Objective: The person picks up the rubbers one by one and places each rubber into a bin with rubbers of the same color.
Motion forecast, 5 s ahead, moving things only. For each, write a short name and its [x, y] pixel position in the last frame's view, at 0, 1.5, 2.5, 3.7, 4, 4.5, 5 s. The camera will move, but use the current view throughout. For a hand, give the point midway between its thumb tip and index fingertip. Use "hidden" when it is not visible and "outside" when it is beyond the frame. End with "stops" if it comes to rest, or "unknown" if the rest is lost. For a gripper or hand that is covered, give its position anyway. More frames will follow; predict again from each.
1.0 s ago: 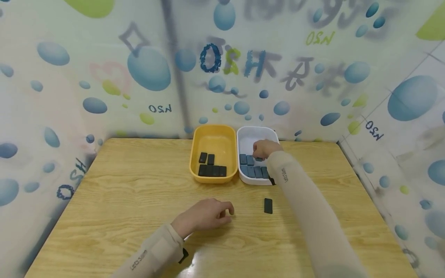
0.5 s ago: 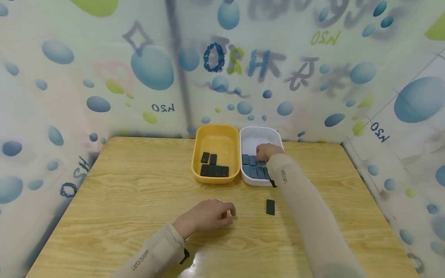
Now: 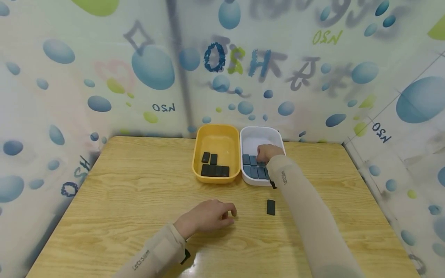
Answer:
left hand: [231, 220] [238, 220] [249, 210] [270, 207] stops
right hand: [255, 159] [259, 163] [278, 199] [288, 205] stops

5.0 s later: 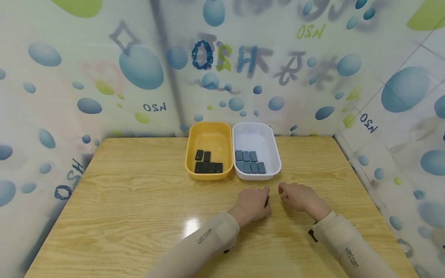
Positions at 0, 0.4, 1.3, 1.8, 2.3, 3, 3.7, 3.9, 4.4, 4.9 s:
black rubber: [267, 202] [262, 203] [248, 206] [237, 204] [230, 190] [219, 159] [218, 144] [215, 143] [214, 152] hidden
left hand: [263, 202] [259, 204] [246, 208] [235, 205] [228, 191] [218, 161] [215, 148] [212, 146] [211, 150] unknown
right hand: [278, 196] [275, 197] [268, 199] [263, 199] [258, 200] [253, 200] stops

